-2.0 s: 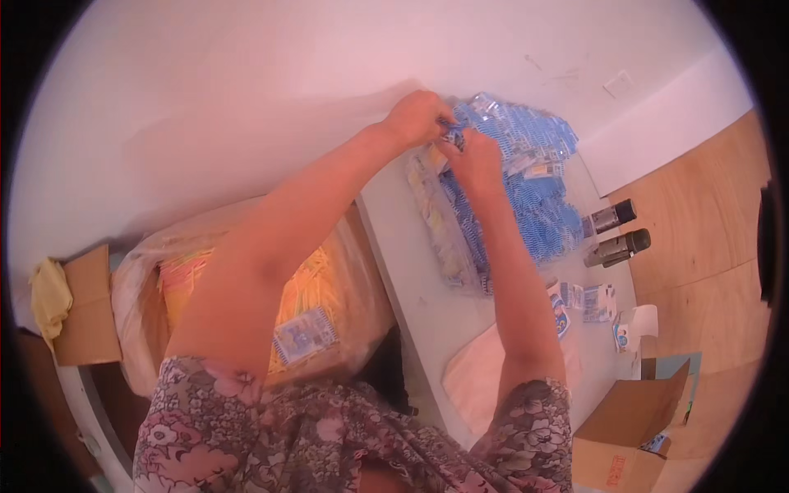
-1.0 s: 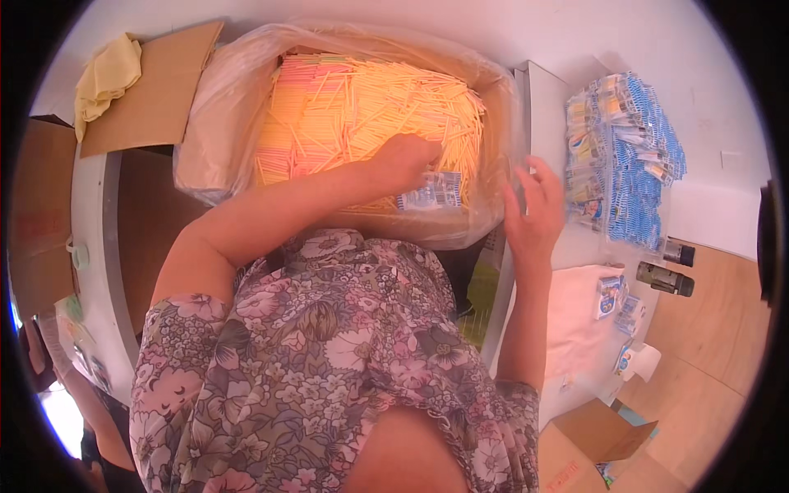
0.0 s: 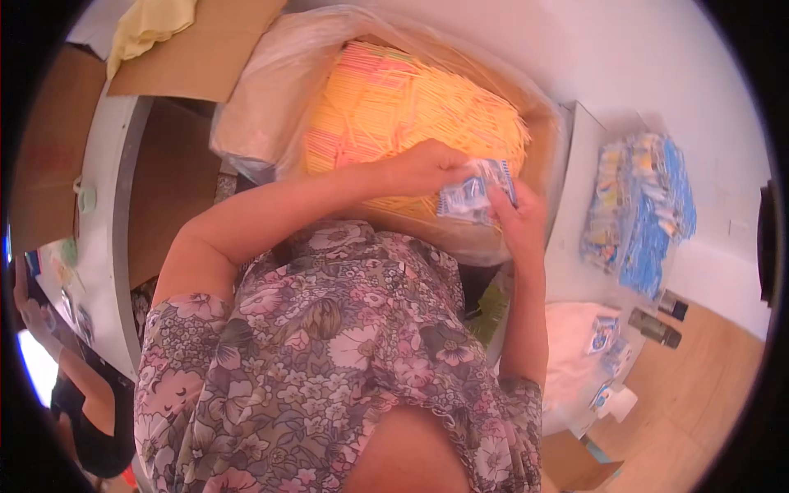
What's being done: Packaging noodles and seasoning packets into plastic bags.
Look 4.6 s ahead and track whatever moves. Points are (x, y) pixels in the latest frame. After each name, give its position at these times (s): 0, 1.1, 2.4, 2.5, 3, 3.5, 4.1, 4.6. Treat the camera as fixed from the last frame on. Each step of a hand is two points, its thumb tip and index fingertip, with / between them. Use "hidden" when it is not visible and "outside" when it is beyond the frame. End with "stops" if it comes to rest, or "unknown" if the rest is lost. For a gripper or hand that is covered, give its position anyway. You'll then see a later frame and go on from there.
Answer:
blue-printed clear plastic bag: (477, 187) (358, 30) (418, 160) (436, 150) (430, 135) (439, 141) (439, 138) (438, 128)
bunch of yellow noodle sticks: hidden hidden (442, 125) (482, 133) (484, 170) (474, 136) (468, 126) (438, 131)
left hand: (470, 178)/(466, 180) (358, 43)/(371, 36) (417, 156)/(421, 150) (422, 146)/(425, 145) (419, 138)/(423, 137) (424, 152)/(432, 147) (426, 141)/(430, 141) (425, 123)/(431, 130)
right hand: (490, 189)/(488, 189) (394, 130)/(400, 126) (418, 119)/(429, 123) (456, 125)/(462, 133) (480, 141)/(484, 155) (466, 116)/(474, 129) (446, 113)/(459, 120) (449, 119)/(468, 111)

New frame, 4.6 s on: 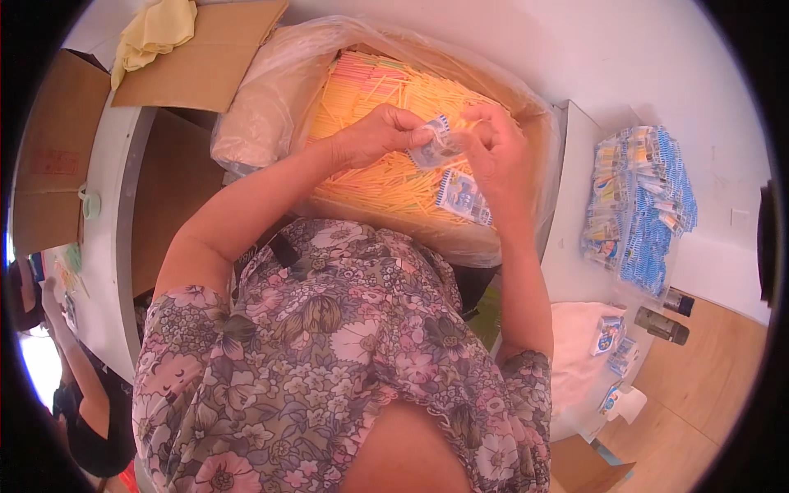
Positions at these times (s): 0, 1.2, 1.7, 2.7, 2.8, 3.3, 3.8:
blue-printed clear plastic bag: (434, 143) (571, 336) stops
blue-printed clear plastic bag: (465, 197) (465, 197) (486, 197) (492, 193) (493, 188) (448, 136) (376, 108)
left hand: (429, 137)/(435, 144) (462, 182)/(468, 169) (467, 183)/(472, 181) (482, 168)/(488, 162) (482, 164)/(485, 159) (448, 121)/(441, 115) (382, 104)/(386, 100)
right hand: (449, 132)/(468, 123) (596, 338)/(605, 334) (502, 213)/(519, 185) (493, 210)/(506, 190) (499, 203)/(513, 187) (464, 127)/(473, 129) (393, 190)/(390, 173)

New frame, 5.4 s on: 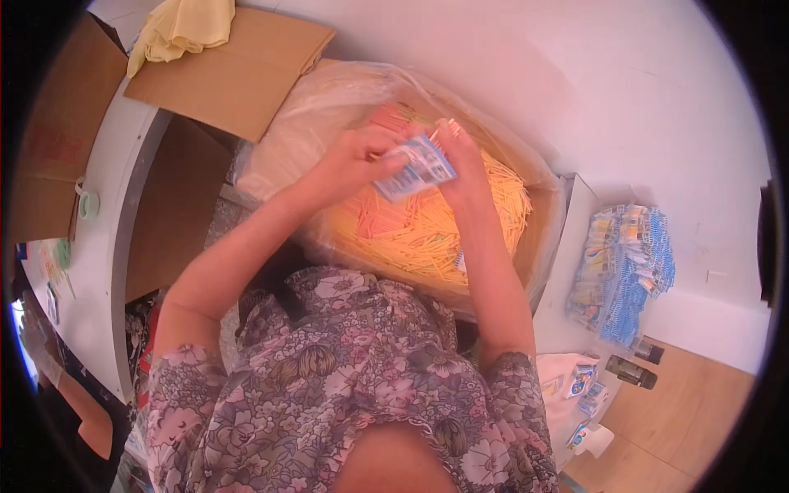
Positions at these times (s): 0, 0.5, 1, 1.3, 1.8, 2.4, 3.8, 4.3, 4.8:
blue-printed clear plastic bag: (413, 169) (456, 240) (455, 228) (455, 231) (463, 240) (467, 200) (470, 211) (495, 234) (567, 376)
bunch of yellow noodle sticks: (445, 128) (462, 186) (517, 221) (508, 228) (491, 239) (458, 204) (470, 199) (484, 225) hidden
left hand: (403, 156)/(409, 158) (449, 228)/(452, 224) (448, 218)/(448, 217) (446, 214)/(447, 218) (443, 230)/(449, 225) (452, 187)/(457, 192) (448, 191)/(455, 193) (475, 208)/(483, 217) (463, 234)/(470, 219)
right hand: (444, 121)/(430, 125) (455, 183)/(451, 180) (499, 206)/(504, 216) (478, 233)/(486, 239) (498, 203)/(496, 216) (518, 192)/(508, 190) (495, 198)/(498, 195) (502, 234)/(517, 209) (571, 373)/(588, 371)

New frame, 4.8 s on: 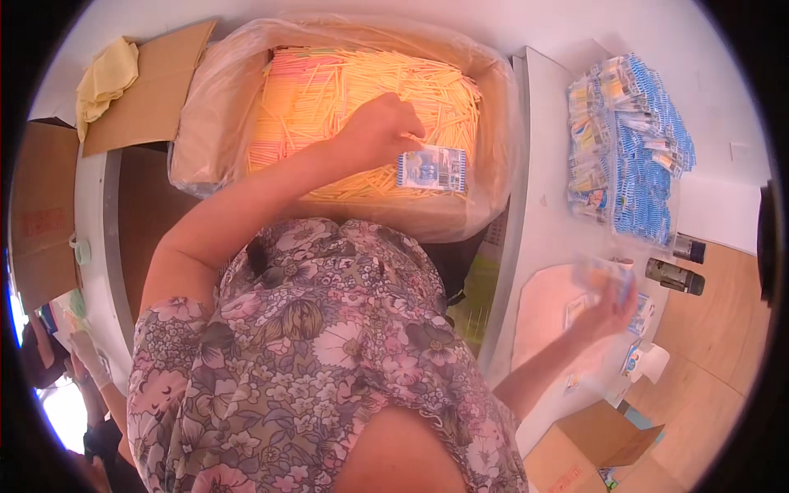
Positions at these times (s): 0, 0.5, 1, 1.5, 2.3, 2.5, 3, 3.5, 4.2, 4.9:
blue-printed clear plastic bag: (603, 282) (599, 303) (596, 297) stops
blue-printed clear plastic bag: (432, 169) (432, 169) (438, 171) (305, 108) (258, 99) (266, 103) (279, 101) (295, 98) (349, 140) (412, 161)
bunch of yellow noodle sticks: hidden hidden hidden hidden hidden hidden (340, 173) (379, 79) (392, 92) (410, 110)
left hand: (423, 151)/(425, 135) (423, 163)/(421, 153) (438, 156)/(438, 151) (292, 122)/(302, 117) (251, 112)/(261, 111) (261, 115)/(268, 115) (267, 115)/(272, 119) (281, 113)/(296, 102) (352, 150)/(371, 131) (412, 161)/(419, 158)
right hand: (608, 278)/(626, 271) (621, 299)/(638, 308) (472, 182)/(480, 162) (366, 127)/(370, 120) (357, 194)/(355, 180) (351, 194)/(352, 184) (365, 178)/(368, 167) (373, 70)/(367, 76) (375, 159)/(357, 138) (413, 100)/(399, 86)

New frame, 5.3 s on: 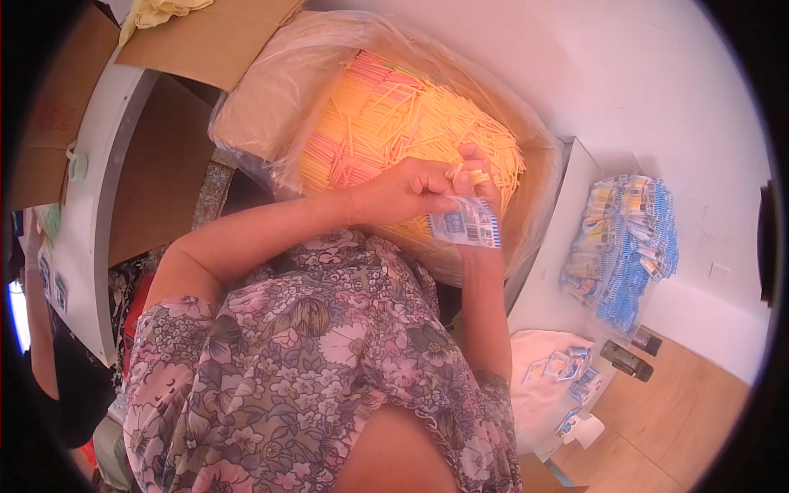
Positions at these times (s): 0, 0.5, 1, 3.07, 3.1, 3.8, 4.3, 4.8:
blue-printed clear plastic bag: (465, 222) (453, 227) (445, 180) (419, 113) (422, 114) (445, 173) (480, 199) (489, 211)
bunch of yellow noodle sticks: (478, 177) (474, 183) (494, 213) (413, 123) (416, 124) (448, 168) (472, 203) (478, 215)
left hand: (450, 213)/(454, 209) (446, 205)/(452, 202) (441, 167)/(443, 178) (399, 107)/(412, 110) (400, 110)/(412, 114) (426, 160)/(432, 162) (466, 186)/(472, 191) (481, 200)/(484, 205)
right hand: (457, 173)/(454, 174) (456, 169)/(464, 176) (485, 203)/(490, 208) (405, 194)/(409, 190) (417, 192)/(421, 187) (498, 201)/(498, 197) (519, 196)/(527, 180) (563, 223)/(573, 216)

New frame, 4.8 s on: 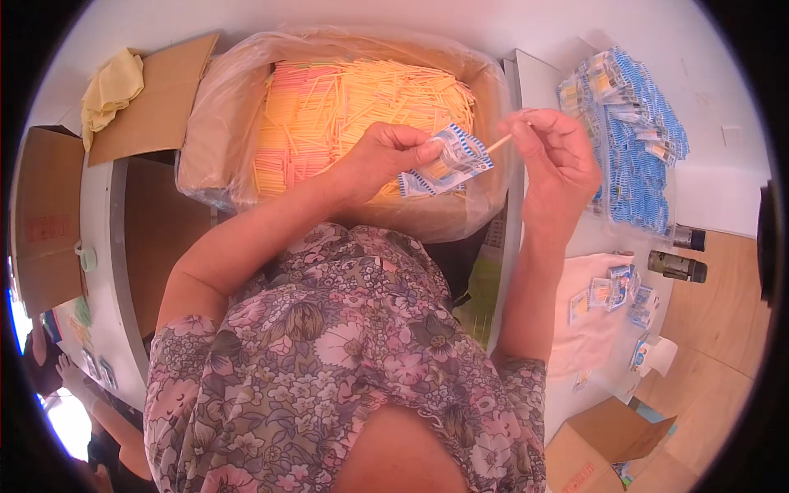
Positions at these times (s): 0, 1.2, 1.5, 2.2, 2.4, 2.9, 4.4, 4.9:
blue-printed clear plastic bag: (452, 157) (613, 292) (609, 280) (582, 307) (577, 305) (579, 310) (608, 291) (608, 291)
blue-printed clear plastic bag: (425, 184) (425, 184) (425, 184) (425, 184) (425, 184) (425, 184) (448, 176) (434, 166)
bunch of yellow noodle sticks: (443, 165) hidden hidden (581, 311) (575, 307) (576, 311) hidden hidden
left hand: (437, 148)/(446, 153) (401, 150)/(407, 140) (391, 143)/(394, 134) (395, 149)/(400, 147) (396, 149)/(401, 147) (391, 146)/(396, 144) (438, 166)/(437, 164) (423, 145)/(423, 149)
right hand: (520, 127)/(527, 115) (608, 295)/(619, 290) (603, 294)/(615, 291) (602, 308)/(608, 298) (591, 302)/(597, 294) (597, 309)/(600, 305) (485, 179)/(489, 162) (452, 172)/(456, 179)

